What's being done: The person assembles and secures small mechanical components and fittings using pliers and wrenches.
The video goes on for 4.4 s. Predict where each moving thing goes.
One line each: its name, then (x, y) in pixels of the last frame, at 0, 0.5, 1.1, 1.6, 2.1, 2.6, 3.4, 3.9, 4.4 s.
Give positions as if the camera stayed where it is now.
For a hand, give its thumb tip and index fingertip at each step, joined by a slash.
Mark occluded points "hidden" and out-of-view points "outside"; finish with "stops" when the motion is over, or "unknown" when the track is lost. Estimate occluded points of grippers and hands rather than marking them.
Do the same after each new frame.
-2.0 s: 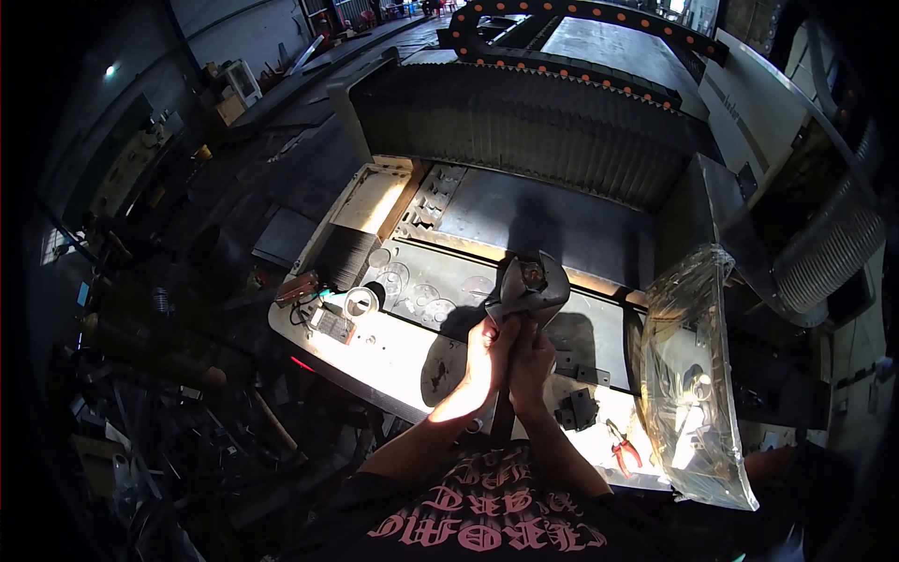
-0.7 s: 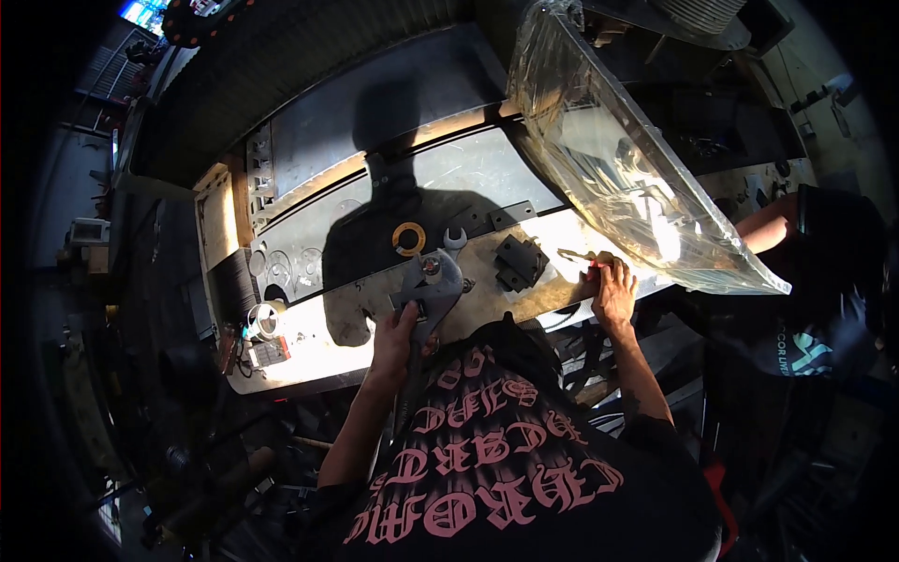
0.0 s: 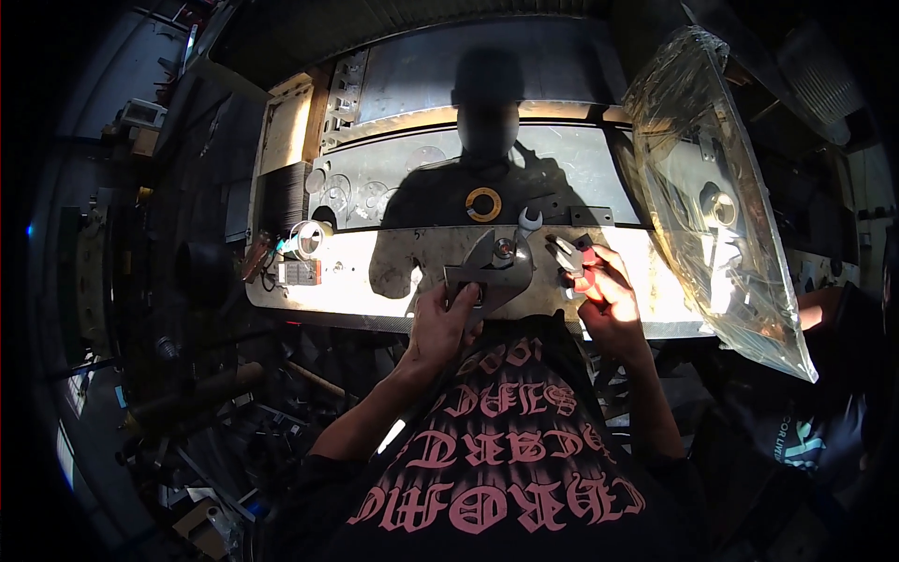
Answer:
large adjustable wrench: (482, 281) (462, 275) (449, 271) (443, 264) (453, 285) (464, 292) (462, 300) stops
red-handled pliers: (580, 266) (545, 247) (533, 264) (527, 255) (525, 269) (521, 275) (519, 280) (525, 290) (522, 292)
small round metal fitting: (503, 249) (492, 239) (486, 243) (489, 242) (486, 250) (489, 263) (487, 270) (495, 279) (491, 282)
left hand: (473, 285)/(478, 298) (469, 282)/(469, 291) (456, 285)/(439, 288) (448, 276)/(431, 274) (462, 298)/(455, 292) (469, 309)/(463, 301) (472, 312)/(462, 300) (475, 316)/(465, 314) (476, 311)/(468, 313)
right hand: (588, 307)/(574, 278) (577, 282)/(564, 250) (565, 302)/(562, 273) (555, 267)/(561, 243) (559, 308)/(548, 292) (549, 306)/(548, 294) (548, 306)/(545, 298) (548, 316)/(549, 306) (547, 317)/(546, 308)

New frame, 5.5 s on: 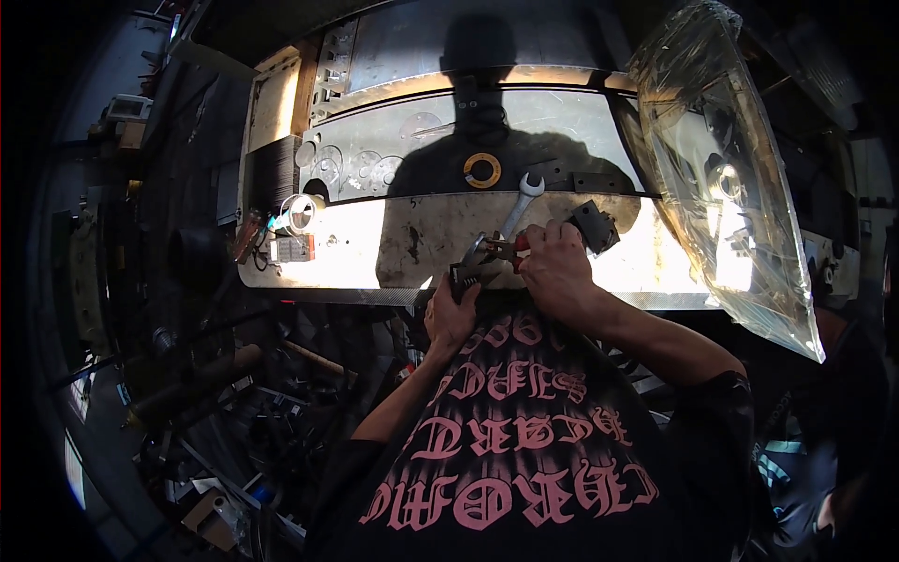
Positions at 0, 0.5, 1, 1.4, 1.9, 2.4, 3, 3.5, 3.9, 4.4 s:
large adjustable wrench: (464, 274) (469, 271) (473, 273) (478, 276) (479, 276) (478, 276) (477, 273) (481, 256) (490, 252) (492, 253)
red-handled pliers: (514, 250) (522, 253) (526, 256) (530, 255) (531, 254) (532, 256) (527, 255) (526, 240) (540, 238) (539, 236)
small round metal fitting: (487, 244) (496, 248) (499, 251) (503, 251) (504, 250) (504, 251) (501, 248) (502, 232) (513, 235) (513, 232)
left hand: (476, 286)/(462, 282) (483, 285)/(472, 287) (485, 287)/(475, 288) (488, 289)/(476, 285) (488, 287)/(475, 285) (491, 286)/(478, 285) (487, 286)/(474, 288) (492, 267)/(477, 274) stops
right hand: (526, 269)/(540, 263) (534, 274)/(544, 269) (538, 275)/(547, 270) (552, 283)/(551, 273) (549, 278)/(551, 272) (549, 281)/(551, 275) (543, 277)/(547, 273) (546, 261)/(546, 255) (567, 262)/(552, 250) (566, 262)/(548, 252)

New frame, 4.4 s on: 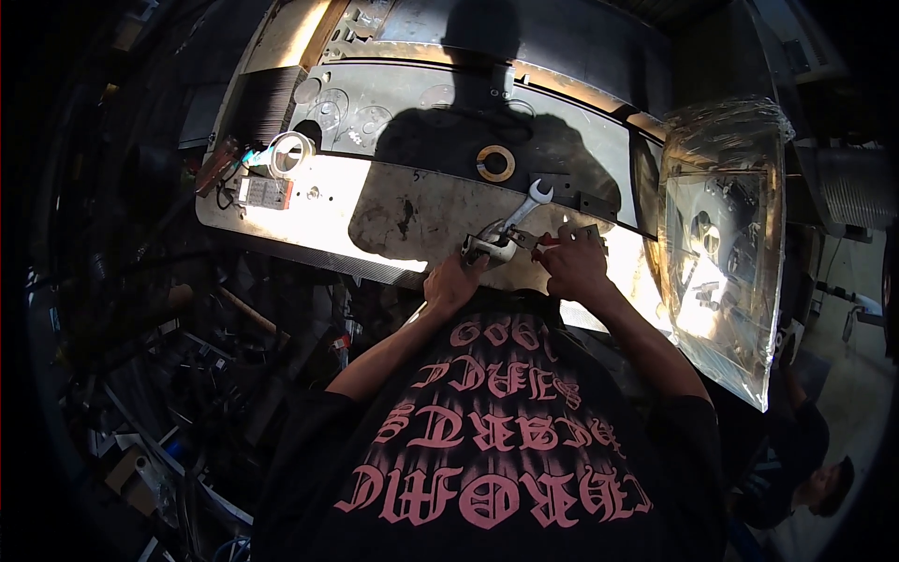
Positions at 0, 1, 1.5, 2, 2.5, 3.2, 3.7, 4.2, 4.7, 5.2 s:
large adjustable wrench: (480, 247) (479, 251) (478, 253) (483, 252) (482, 256) (482, 251) (475, 260) (450, 254) (461, 228) (449, 249)
red-handled pliers: (537, 244) (538, 252) (534, 254) (537, 251) (536, 253) (539, 245) (546, 248) (570, 231) (566, 231) (537, 249)
small round metal fitting: (510, 233) (510, 234) (509, 240) (511, 238) (508, 244) (510, 238) (518, 249) hidden hidden hidden
left hand: (485, 261)/(464, 262) (485, 261)/(464, 268) (483, 262)/(465, 265) (485, 264)/(470, 260) (487, 263)/(469, 261) (486, 258)/(466, 255) (486, 259)/(468, 268) (469, 261)/(455, 261) (467, 237)/(451, 232) (435, 274)/(421, 278)
right hand: (558, 275)/(540, 261) (554, 284)/(549, 269) (545, 288)/(534, 268) (551, 287)/(538, 267) (550, 268)/(542, 259) (559, 258)/(552, 243) (571, 254)/(563, 240) (603, 241)/(598, 229) (578, 275)/(574, 247) (542, 250)/(558, 240)

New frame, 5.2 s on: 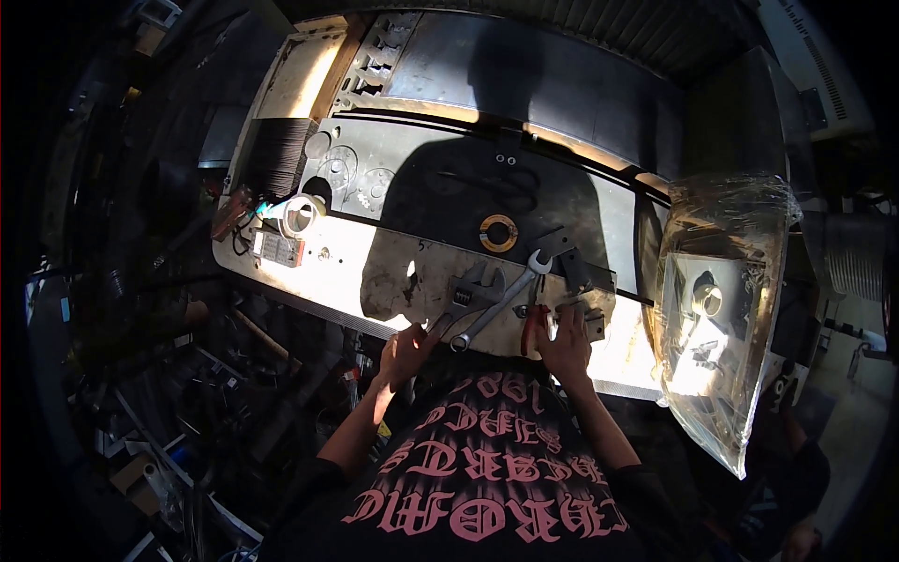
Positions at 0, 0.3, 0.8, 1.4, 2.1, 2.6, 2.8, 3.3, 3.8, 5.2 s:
large adjustable wrench: (452, 312) (448, 325) (409, 406) stops
small round metal fitting: hidden hidden (502, 280) (518, 366) (531, 384) (531, 384) (530, 380) (525, 375) (524, 376) (612, 396)
left hand: (437, 339)/(425, 340) (426, 362)/(418, 367) (491, 296)/(489, 270) (514, 375)/(522, 351) (511, 391)/(529, 367) (521, 393)/(530, 367) (516, 390)/(531, 365) (514, 384)/(527, 360) (512, 384)/(524, 359) (495, 358)/(501, 363)
right hand: (539, 321)/(556, 310) (518, 241)/(526, 228) (508, 291)/(509, 273) (533, 378)/(530, 364) (541, 393)/(547, 379) (542, 390)/(545, 381) (538, 387)/(539, 375) (534, 386)/(535, 376) (530, 389)/(535, 375) (621, 392)/(621, 393)

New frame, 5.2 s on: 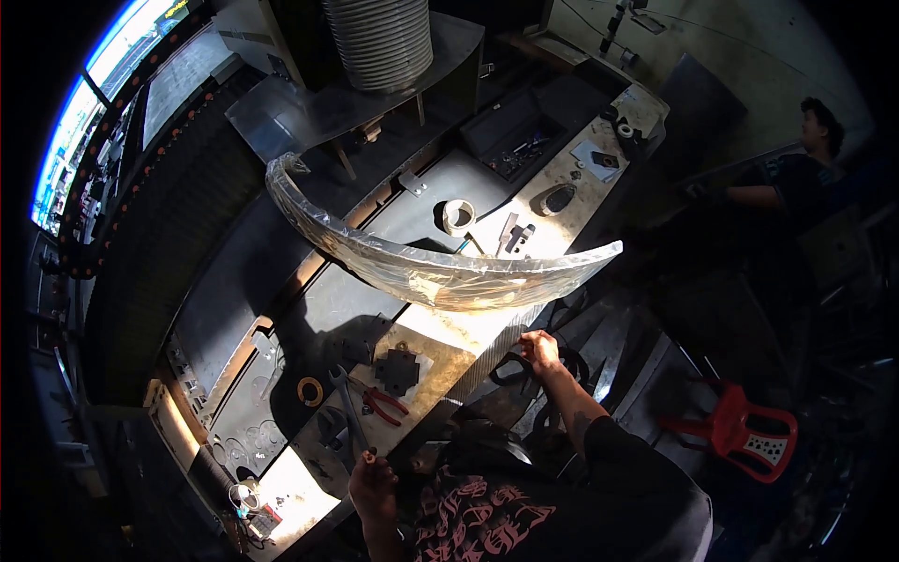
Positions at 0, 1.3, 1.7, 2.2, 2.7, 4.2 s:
small round metal fitting: (523, 346) (582, 211) (601, 230) (583, 189) hidden hidden
left hand: (360, 458)/(369, 455) (566, 343)/(576, 339) (593, 214)/(589, 223) (593, 200)/(578, 199) (591, 401)/(579, 416) outside
right hand: (523, 335)/(525, 335) (580, 207)/(578, 206) (612, 229)/(607, 227) (660, 269)/(659, 274) (572, 288)/(564, 288) (283, 560)/(282, 556)

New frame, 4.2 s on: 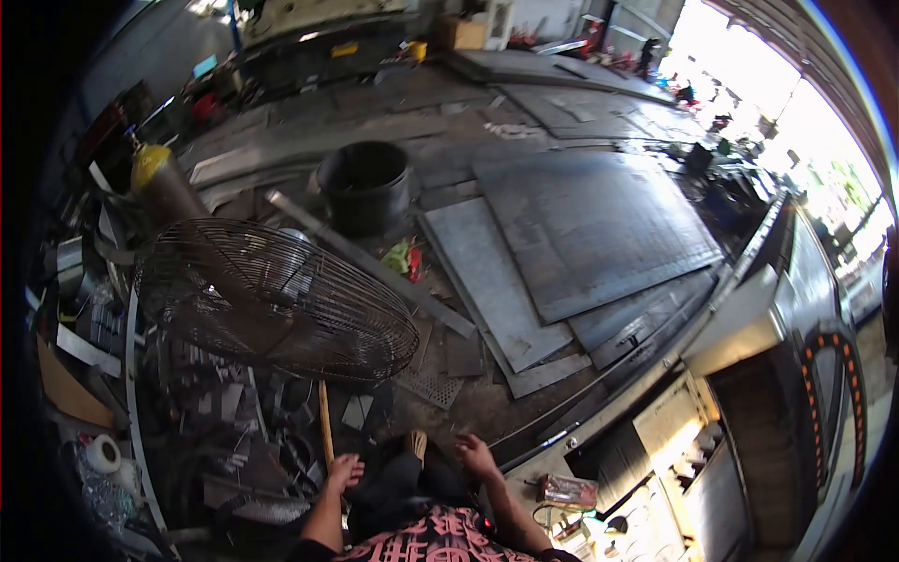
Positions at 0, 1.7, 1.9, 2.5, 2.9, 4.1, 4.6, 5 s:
left hand: (352, 474)/(354, 477) (384, 165)/(385, 170) (393, 163)/(398, 162) (294, 105)/(296, 111) (291, 132)/(293, 133) (208, 108)/(213, 113) (191, 106)/(192, 108) (189, 107)/(191, 108)
right hand: (448, 453)/(446, 442) (446, 126)/(449, 132) (425, 106)/(426, 109) (351, 100)/(351, 103) (308, 92)/(309, 95) (226, 90)/(227, 92) (214, 92)/(216, 93) (210, 91)/(211, 92)

